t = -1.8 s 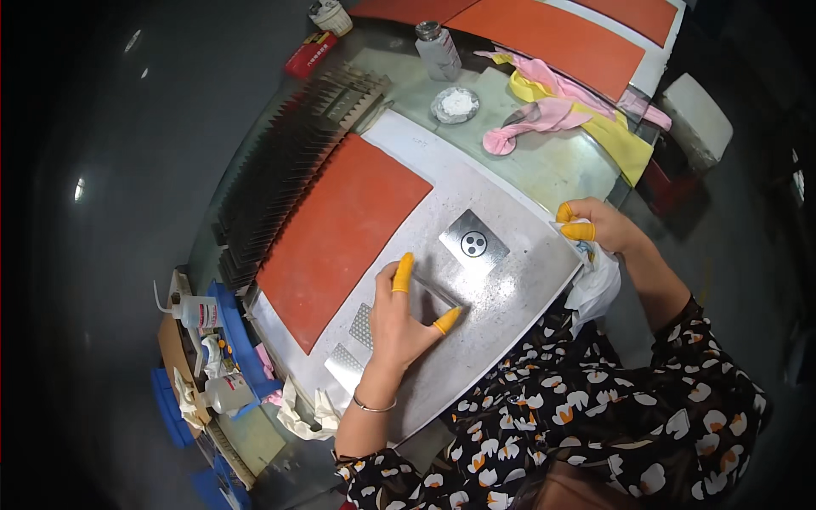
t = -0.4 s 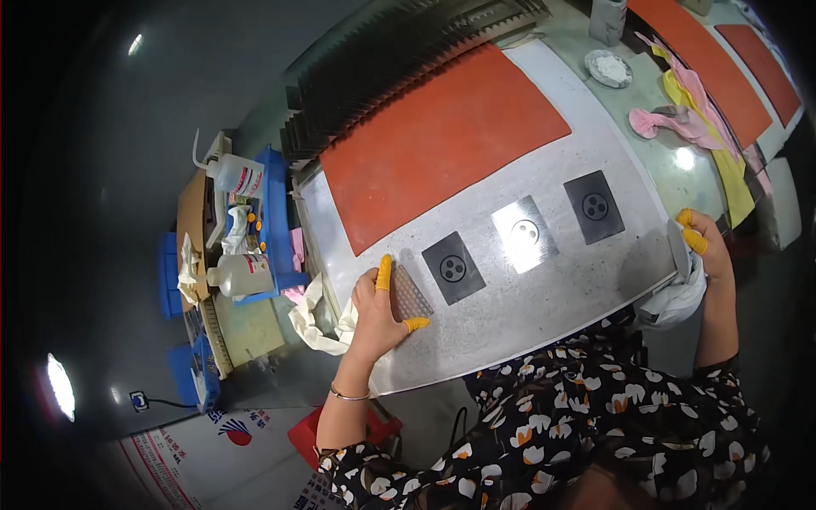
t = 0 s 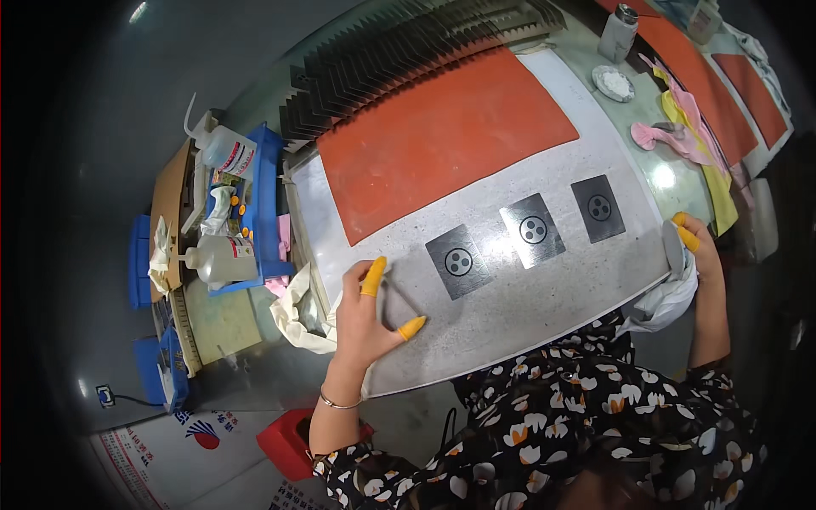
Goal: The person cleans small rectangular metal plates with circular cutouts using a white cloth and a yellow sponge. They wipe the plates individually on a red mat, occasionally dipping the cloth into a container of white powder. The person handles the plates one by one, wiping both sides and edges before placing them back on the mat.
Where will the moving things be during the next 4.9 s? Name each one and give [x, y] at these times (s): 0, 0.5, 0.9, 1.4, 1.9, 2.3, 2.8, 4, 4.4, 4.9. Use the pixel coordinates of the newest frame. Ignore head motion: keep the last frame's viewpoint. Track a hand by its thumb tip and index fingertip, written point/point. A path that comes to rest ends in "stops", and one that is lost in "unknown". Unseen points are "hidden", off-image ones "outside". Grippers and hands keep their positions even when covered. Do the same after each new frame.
white wiping cloth: [666, 293] [668, 291] [669, 292] [661, 266] [630, 253] [649, 296] [585, 268] [548, 335] [479, 309] [491, 349]
left hand: [419, 320]/[386, 263] [427, 322]/[399, 286] [538, 354]/[542, 320] [583, 324]/[582, 283] [596, 303]/[583, 265] [564, 314]/[557, 278] [541, 320]/[529, 287] [457, 350]/[439, 324] [418, 354]/[396, 329] [409, 356]/[395, 338]
right hand: [675, 230]/[673, 236] [671, 229]/[668, 234] [673, 231]/[670, 235] [618, 209]/[628, 198] [569, 199]/[578, 186] [590, 259]/[603, 244] [504, 215]/[520, 202] [471, 306]/[485, 286] [381, 271]/[391, 254] [412, 322]/[420, 306]

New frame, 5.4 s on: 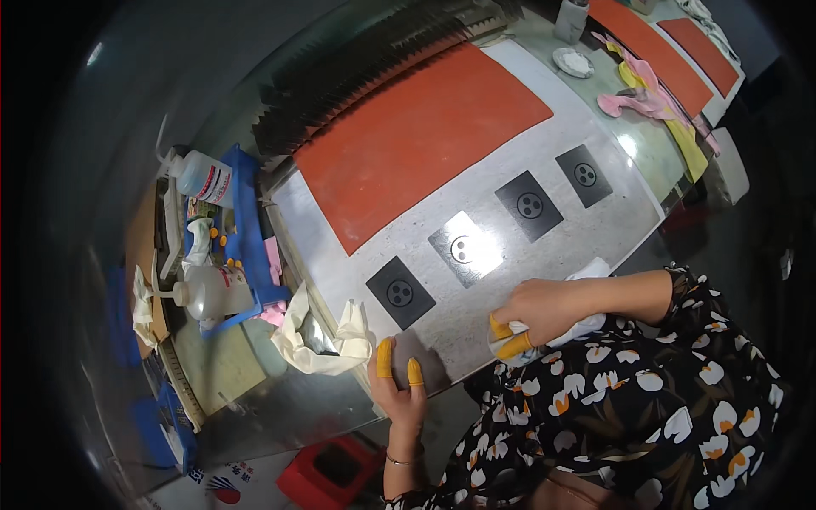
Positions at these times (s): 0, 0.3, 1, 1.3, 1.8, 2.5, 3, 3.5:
white wiping cloth: [571, 325] [595, 317] [663, 228] [668, 229] [667, 227] [665, 231] [665, 225] [660, 234]
left hand: [410, 362]/[386, 342] [429, 337]/[385, 314] [485, 302]/[456, 261] [483, 304]/[454, 263] [484, 304]/[455, 266] [491, 298]/[461, 259] [500, 297]/[466, 261] [437, 311]/[390, 289]
right hand: [507, 353]/[505, 334] [549, 327]/[548, 308] [665, 194]/[659, 198] [663, 198]/[660, 200] [664, 202]/[660, 202] [665, 193]/[660, 198] [666, 187]/[660, 195] [662, 177]/[660, 185]

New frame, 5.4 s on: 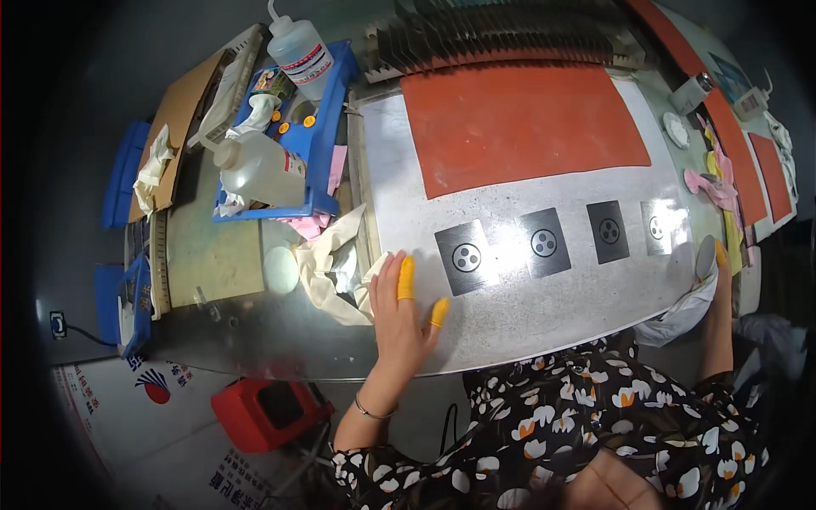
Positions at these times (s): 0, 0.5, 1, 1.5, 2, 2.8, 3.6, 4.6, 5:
metal plate with circular cutouts: [658, 227] [658, 227] [658, 227] [658, 227] [659, 229] [602, 41] hidden hidden hidden
metal plate with circular cutouts: [544, 242] [544, 242] [544, 242] [544, 242] [544, 242] [544, 242] [544, 242] [601, 40] hidden
metal plate with circular cutouts: [467, 258] [468, 268] [613, 40] [610, 40] hidden hidden hidden hidden hidden
white wiping cloth: hidden [678, 311] [682, 305] [693, 301] [694, 302] [692, 303] [689, 299] [692, 301] [695, 302]
left hand: [439, 303]/[412, 264] [471, 304]/[439, 232] [614, 64]/[600, 13] [609, 55]/[601, 20] [645, 267]/[655, 187] [602, 62]/[592, 20] [536, 294]/[528, 193] [599, 61]/[590, 16] [631, 64]/[619, 10]

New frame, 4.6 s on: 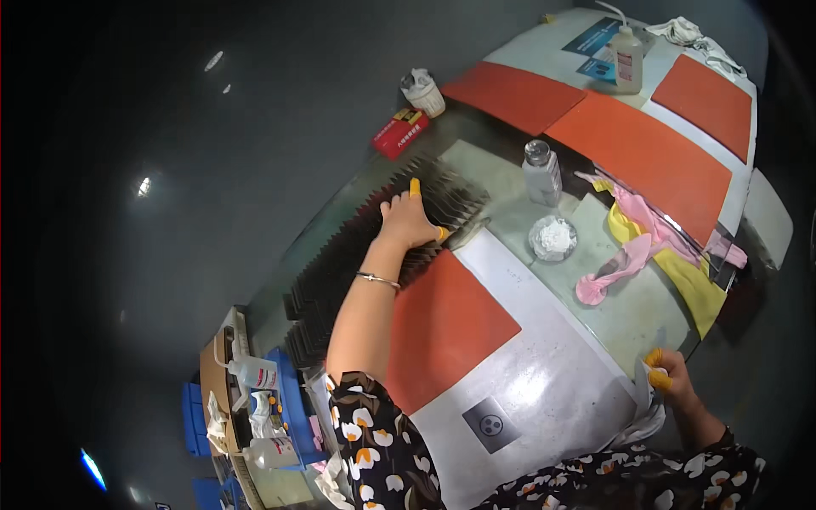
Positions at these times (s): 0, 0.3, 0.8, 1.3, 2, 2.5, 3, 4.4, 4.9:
metal plate with circular cutouts: [491, 425] [491, 425] [489, 426] [470, 383] [428, 218] hidden hidden hidden hidden
white wiping cloth: [645, 411] [654, 408] [646, 401] [641, 411] [641, 416] [726, 206] hidden [721, 191] [721, 191]
cream cloth: [330, 482] [330, 482] [330, 482] [330, 482] [330, 482] [330, 482] [330, 482] [492, 419] [520, 390]
left hand: [439, 239]/[411, 193] [444, 244]/[401, 193] [508, 443]/[466, 398] [479, 396]/[447, 339] [441, 238]/[409, 194] [449, 383]/[429, 348] [329, 495]/[317, 499] [437, 442]/[416, 427] [484, 422]/[482, 409]
right hand: [645, 375]/[647, 376] [659, 372]/[658, 371] [652, 353]/[647, 355] [646, 364]/[646, 366] [639, 381]/[640, 379] [689, 166]/[692, 153] [674, 211]/[668, 190] [498, 409]/[493, 411] [523, 348]/[515, 363]

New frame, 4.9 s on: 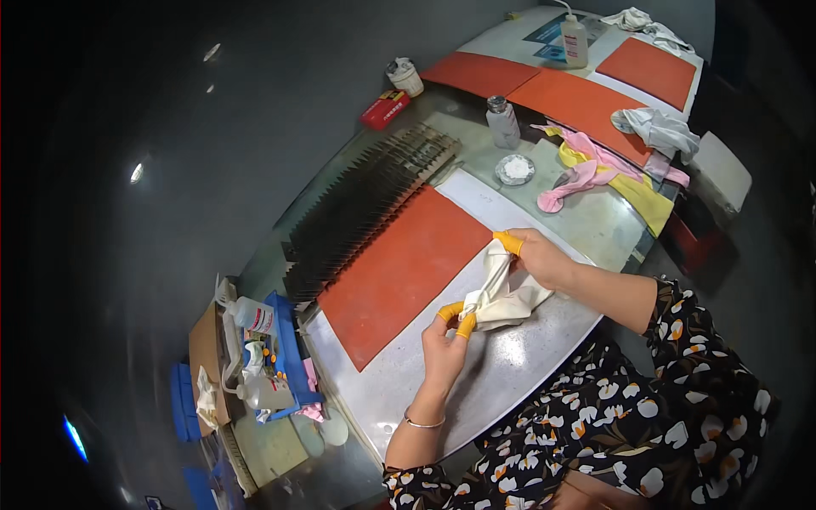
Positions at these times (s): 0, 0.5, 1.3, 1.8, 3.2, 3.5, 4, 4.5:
cream cloth: [500, 293] [501, 286] [552, 213] [509, 83] [499, 307] [499, 314] [475, 335] [465, 330]
metal plate with circular cutouts: hidden hidden hidden hidden [464, 317] [447, 357] [458, 363] [469, 353]
left hand: [471, 318]/[467, 307] [450, 310]/[443, 312] [563, 289]/[561, 257] [399, 179]/[381, 161] [446, 342]/[446, 300] [464, 353]/[472, 327] [485, 364]/[486, 351] [497, 351]/[496, 341]
right hand: [496, 237]/[491, 253] [492, 275]/[490, 282] [557, 208]/[540, 209] [532, 103]/[518, 98] [484, 310]/[483, 319] [507, 326]/[498, 318] [507, 338]/[492, 341] [494, 337]/[483, 335]

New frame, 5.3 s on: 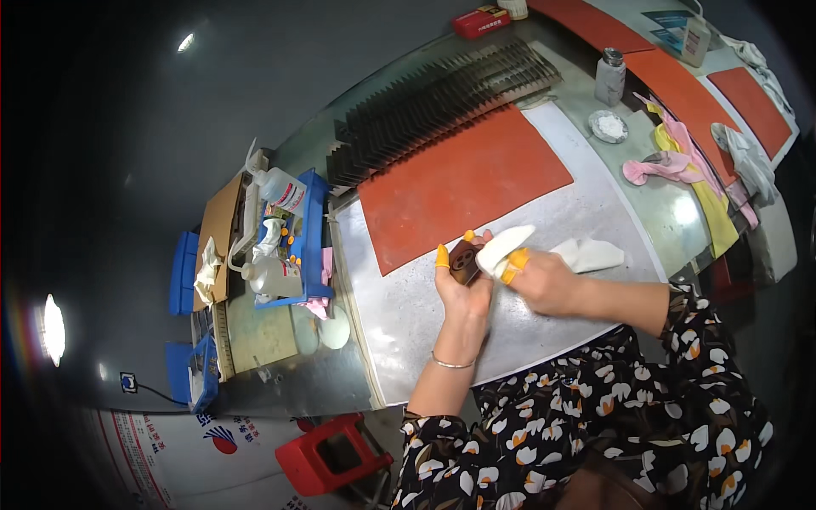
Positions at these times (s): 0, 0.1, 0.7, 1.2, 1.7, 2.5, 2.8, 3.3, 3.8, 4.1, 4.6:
cream cloth: [504, 249] [475, 278] [541, 221] [549, 235] [566, 237] [622, 54] [605, 55] [557, 226] [526, 267] [527, 244] [519, 254]
metal plate with circular cutouts: [464, 261] [475, 252] [471, 278] [412, 235] stops
metal plate with circular cutouts: hidden hidden hidden hidden hidden [488, 200] [503, 249] [523, 279] [522, 297] [514, 283] [502, 282]
left hand: [434, 246]/[467, 234] [444, 241]/[477, 232] [450, 255]/[496, 245] [400, 219]/[411, 218] [456, 92]/[445, 90] [468, 172]/[493, 172] [484, 226]/[505, 220] [543, 292]/[553, 276] [545, 307]/[554, 299] [543, 292]/[550, 287] [523, 284]/[525, 268]
right hand: [516, 290]/[501, 279] [498, 303]/[490, 295] [548, 258]/[537, 244] [561, 254]/[553, 244] [575, 250]/[568, 247] [637, 77]/[625, 68] [621, 76]/[614, 70] [591, 264]/[574, 256] [565, 289]/[552, 285] [571, 275]/[551, 271] [543, 293]/[533, 284]

